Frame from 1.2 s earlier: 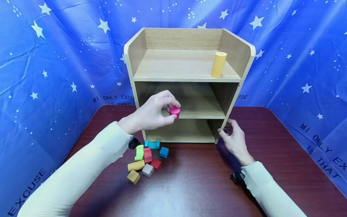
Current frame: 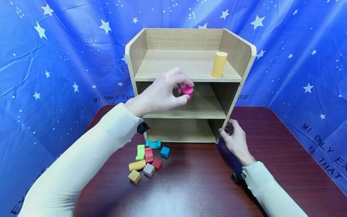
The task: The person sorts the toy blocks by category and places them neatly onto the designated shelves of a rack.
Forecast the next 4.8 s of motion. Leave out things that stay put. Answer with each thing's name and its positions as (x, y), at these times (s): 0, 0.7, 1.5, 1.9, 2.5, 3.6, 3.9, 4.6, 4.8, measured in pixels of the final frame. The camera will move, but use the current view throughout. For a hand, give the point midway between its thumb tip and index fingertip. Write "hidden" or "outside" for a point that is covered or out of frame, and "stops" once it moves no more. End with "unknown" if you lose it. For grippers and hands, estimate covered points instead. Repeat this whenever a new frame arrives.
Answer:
short pink cylinder block: (187, 92) (189, 75) (186, 68) stops
left hand: (193, 92) (195, 73) (192, 66) (192, 67) (192, 67) (187, 67) (184, 67) (177, 71) (175, 73)

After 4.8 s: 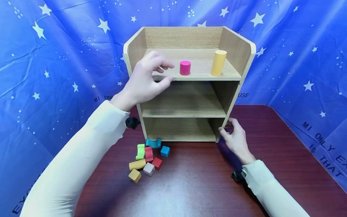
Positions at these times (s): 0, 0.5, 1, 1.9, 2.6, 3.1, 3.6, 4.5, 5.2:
left hand: (174, 72) (172, 86) (166, 97) (159, 114) (157, 126) (158, 134) (156, 141) (153, 150) (149, 157)

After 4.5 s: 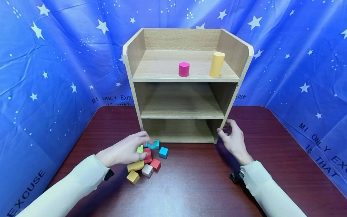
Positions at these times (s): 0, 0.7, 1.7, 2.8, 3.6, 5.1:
left hand: (151, 151) (148, 158) (144, 166) (142, 167) (141, 166) (139, 166)

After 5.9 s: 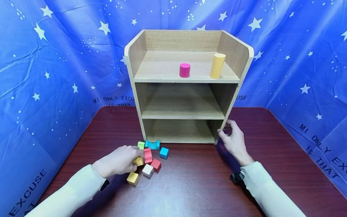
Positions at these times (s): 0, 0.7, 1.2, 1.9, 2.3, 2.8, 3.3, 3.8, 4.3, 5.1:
tall yellow cylinder block: (138, 161) (143, 156) (148, 148) (150, 138) (152, 131) (151, 120) (151, 108) (151, 95) (153, 84) (154, 71)
left hand: (140, 165) (147, 158) (152, 150) (153, 139) (154, 132) (153, 119) (152, 106) (152, 91) (154, 79) (154, 65)

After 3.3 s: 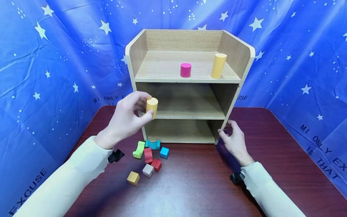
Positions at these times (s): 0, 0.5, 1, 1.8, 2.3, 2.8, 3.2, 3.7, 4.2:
tall yellow cylinder block: (152, 108) (152, 95) (154, 84) (155, 70) (157, 66) (160, 65) stops
left hand: (153, 105) (153, 90) (155, 79) (155, 65) (158, 60) (161, 58) stops

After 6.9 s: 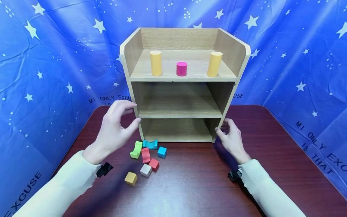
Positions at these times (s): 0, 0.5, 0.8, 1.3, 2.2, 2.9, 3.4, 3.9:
left hand: (139, 113) (136, 126) (136, 135) (137, 148) (135, 167) (135, 179) stops

